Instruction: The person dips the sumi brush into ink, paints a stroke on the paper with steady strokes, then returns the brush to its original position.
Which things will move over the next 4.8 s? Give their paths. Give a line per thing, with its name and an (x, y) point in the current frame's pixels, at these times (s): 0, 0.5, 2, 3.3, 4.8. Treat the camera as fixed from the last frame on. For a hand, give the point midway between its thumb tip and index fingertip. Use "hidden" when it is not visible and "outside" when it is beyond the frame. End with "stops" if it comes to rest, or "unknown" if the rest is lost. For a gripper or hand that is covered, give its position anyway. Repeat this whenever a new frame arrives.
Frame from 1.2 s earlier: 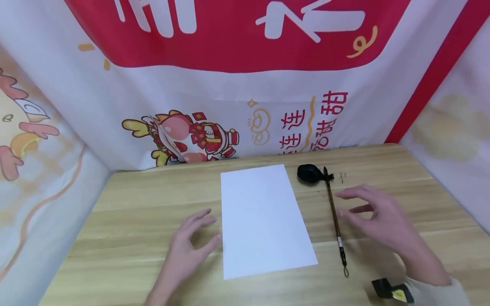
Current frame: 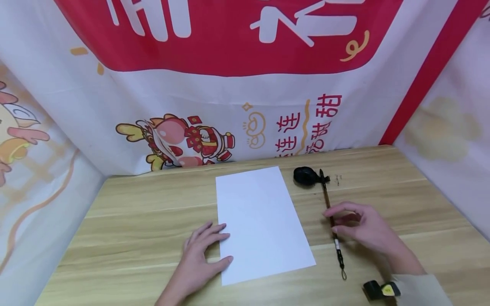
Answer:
brown calligraphy brush with black ends: (332, 219) (331, 219) (333, 209) (330, 153) (325, 143)
right hand: (323, 221) (325, 223) (332, 220) (327, 144) (323, 131)

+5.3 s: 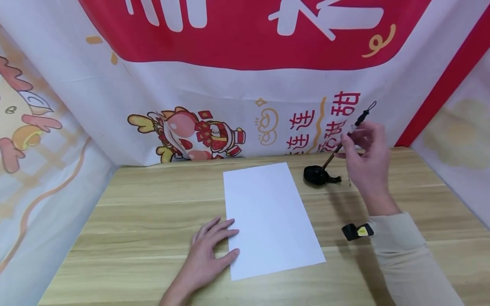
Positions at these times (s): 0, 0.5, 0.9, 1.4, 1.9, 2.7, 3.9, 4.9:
brown calligraphy brush with black ends: (342, 144) (342, 145) (343, 143) (341, 145) (341, 145) (342, 145) (353, 142) (349, 141)
right hand: (344, 129) (342, 132) (344, 131) (341, 132) (342, 132) (341, 132) (354, 127) (351, 126)

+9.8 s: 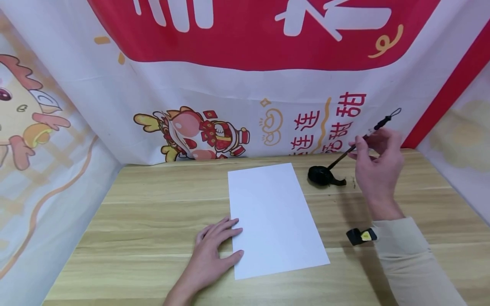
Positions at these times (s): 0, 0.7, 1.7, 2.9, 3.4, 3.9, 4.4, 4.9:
brown calligraphy brush with black ends: (358, 143) (362, 141) (358, 143) (360, 143) (358, 144) (356, 140) (330, 155) (314, 167)
right hand: (359, 130) (366, 128) (361, 128) (364, 129) (361, 130) (358, 128) (336, 140) (320, 156)

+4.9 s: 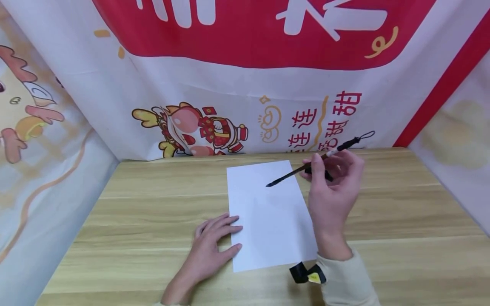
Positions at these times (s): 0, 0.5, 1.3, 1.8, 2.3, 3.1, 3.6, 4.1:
brown calligraphy brush with black ends: (312, 163) (292, 167) (271, 172) (266, 174) (265, 175) (262, 176) stops
right hand: (318, 152) (296, 159) (274, 164) (268, 166) (267, 167) (264, 168) stops

